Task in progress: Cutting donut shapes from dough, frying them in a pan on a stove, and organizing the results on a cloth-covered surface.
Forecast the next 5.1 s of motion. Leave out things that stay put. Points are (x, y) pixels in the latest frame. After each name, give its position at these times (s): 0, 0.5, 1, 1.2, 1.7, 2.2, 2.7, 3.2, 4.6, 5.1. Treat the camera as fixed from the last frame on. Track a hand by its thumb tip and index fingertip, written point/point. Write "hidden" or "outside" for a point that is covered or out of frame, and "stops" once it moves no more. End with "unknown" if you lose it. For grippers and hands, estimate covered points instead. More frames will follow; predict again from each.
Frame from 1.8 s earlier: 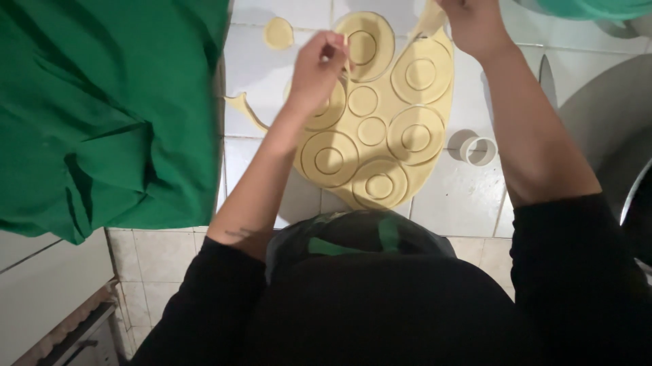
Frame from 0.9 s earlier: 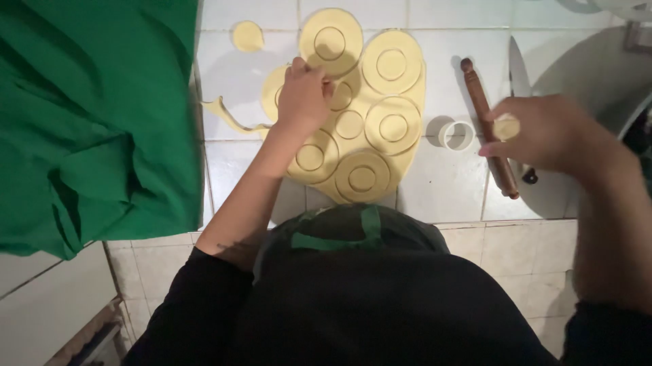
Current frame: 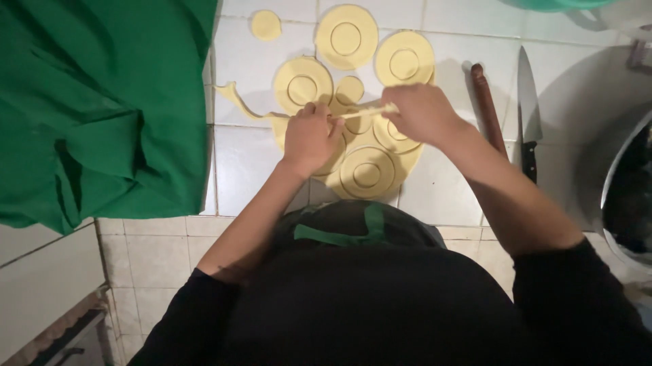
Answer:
yellow dough scraps: (375, 110) (380, 126) (369, 112) (367, 115) (444, 134) (529, 173) (447, 152) (479, 63) (503, 98) (501, 106)
left hand: (340, 122)/(329, 115) (335, 114)/(340, 109) (347, 110)/(337, 106) (362, 107)/(347, 102) (380, 145)/(375, 119) (409, 164)/(415, 146) (436, 149)/(436, 131) (395, 122)/(390, 106) (181, 101)/(196, 101) (307, 133)/(287, 106)
right hand: (384, 114)/(386, 106) (378, 131)/(379, 120) (353, 138)/(366, 93) (354, 127)/(359, 99) (450, 128)/(449, 117) (546, 167)/(548, 159) (420, 171)/(457, 136) (494, 45)/(529, 35) (497, 92)/(519, 80) (498, 104)/(517, 84)

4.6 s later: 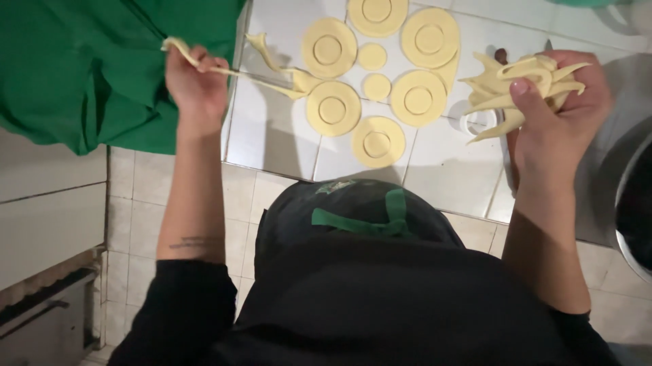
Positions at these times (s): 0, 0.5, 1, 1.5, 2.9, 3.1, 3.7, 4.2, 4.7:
yellow dough scraps: (522, 86) (519, 94) (477, 97) (326, 98) (396, 58) (407, 45) (409, 45) outside outside
left hand: (179, 46)/(195, 50) (309, 103)/(292, 71) (256, 37)/(294, 28) (322, 75)/(337, 81) (357, 25)/(404, 18) (374, 12)/(424, 4) outside (268, 38)/(292, 41) (407, 291)/(340, 258)
right hand: (517, 80)/(543, 68) (516, 92)/(540, 73) (461, 106)/(476, 83) (408, 63)/(412, 54) (410, 54)/(422, 27) (404, 55)/(426, 5) (374, 41)/(400, 23) outside (442, 176)/(419, 198)

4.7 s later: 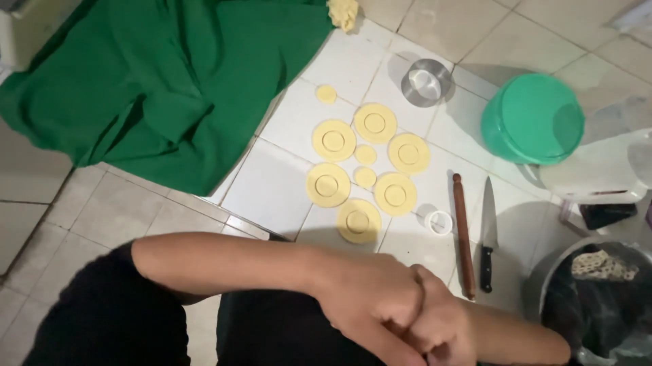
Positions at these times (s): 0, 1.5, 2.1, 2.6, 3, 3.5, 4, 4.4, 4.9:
black-handled fork: hidden hidden hidden (48, 307) outside outside outside outside outside
left hand: (418, 365)/(356, 335) outside outside outside outside outside outside outside outside
right hand: (434, 280)/(411, 296) outside outside (160, 238)/(180, 234) (110, 230)/(117, 226) outside outside outside outside

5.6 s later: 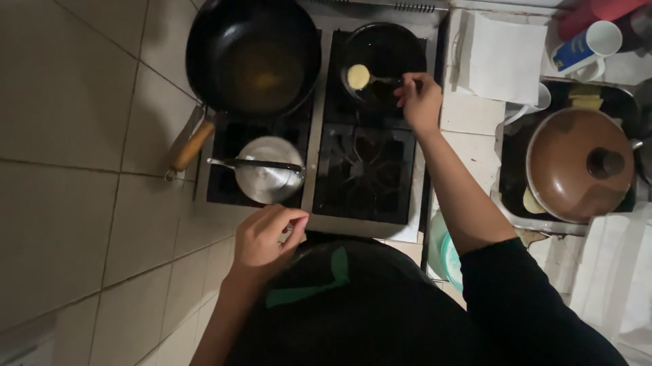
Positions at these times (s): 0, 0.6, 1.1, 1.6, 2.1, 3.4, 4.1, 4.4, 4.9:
black-handled fork: (392, 80) (395, 87) (396, 83) (398, 83) (397, 97) (404, 97) (411, 78) (419, 74) (415, 73)
small round dough piece: (358, 76) (367, 78) (372, 68) (378, 70) (378, 88) (376, 82) (379, 65) (388, 61) (382, 60)
left hand: (305, 217)/(302, 215) (312, 217)/(308, 214) (313, 218)/(309, 216) (313, 224)/(310, 221) (313, 227)/(310, 225) (312, 226)/(307, 224) (317, 218)/(314, 216) stops
right hand: (409, 77)/(405, 78) (415, 83)/(410, 85) (422, 86)/(415, 85) (427, 86)/(420, 84) (412, 92)/(409, 93) (426, 90)/(424, 93) (432, 77)/(428, 79) (434, 72)/(430, 73) (438, 77)/(433, 74)

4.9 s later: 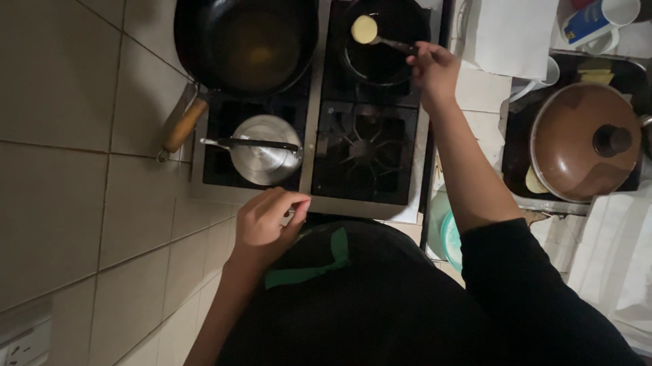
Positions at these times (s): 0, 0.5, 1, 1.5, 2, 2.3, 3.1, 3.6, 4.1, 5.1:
black-handled fork: (397, 45) (401, 36) (392, 55) (418, 64) (440, 127) (476, 172) (449, 242) (464, 190) stops
small round dough piece: (365, 29) (365, 21) (365, 41) (413, 72) stops
black stove knob: hidden hidden hidden hidden hidden hidden hidden (355, 142) (306, 125) (306, 126)
left hand: (308, 202)/(303, 199) (304, 201)/(300, 197) (303, 194)/(299, 191) (305, 195)/(301, 192) (293, 239)/(290, 236) (303, 243)/(303, 241) (409, 268)/(411, 265) (388, 237)/(383, 227) (295, 131)/(302, 137) (307, 127)/(302, 129)
right hand: (421, 47)/(417, 44) (428, 40)/(423, 35) (413, 53)/(409, 52) (436, 61)/(434, 61) (454, 151)/(459, 137) (487, 209)/(486, 197) (446, 264)/(438, 269) (429, 270)/(424, 277) (397, 293)/(390, 313) (383, 298)/(374, 312)

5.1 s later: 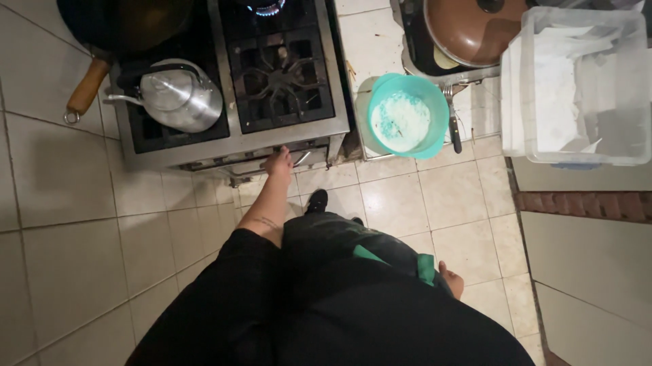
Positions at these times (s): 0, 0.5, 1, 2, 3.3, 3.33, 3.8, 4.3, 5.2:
left hand: (285, 144)/(284, 148) (413, 259)/(394, 270) outside outside outside outside outside outside outside
right hand: (441, 261)/(440, 275) (488, 314)/(471, 327) outside outside outside outside outside outside outside

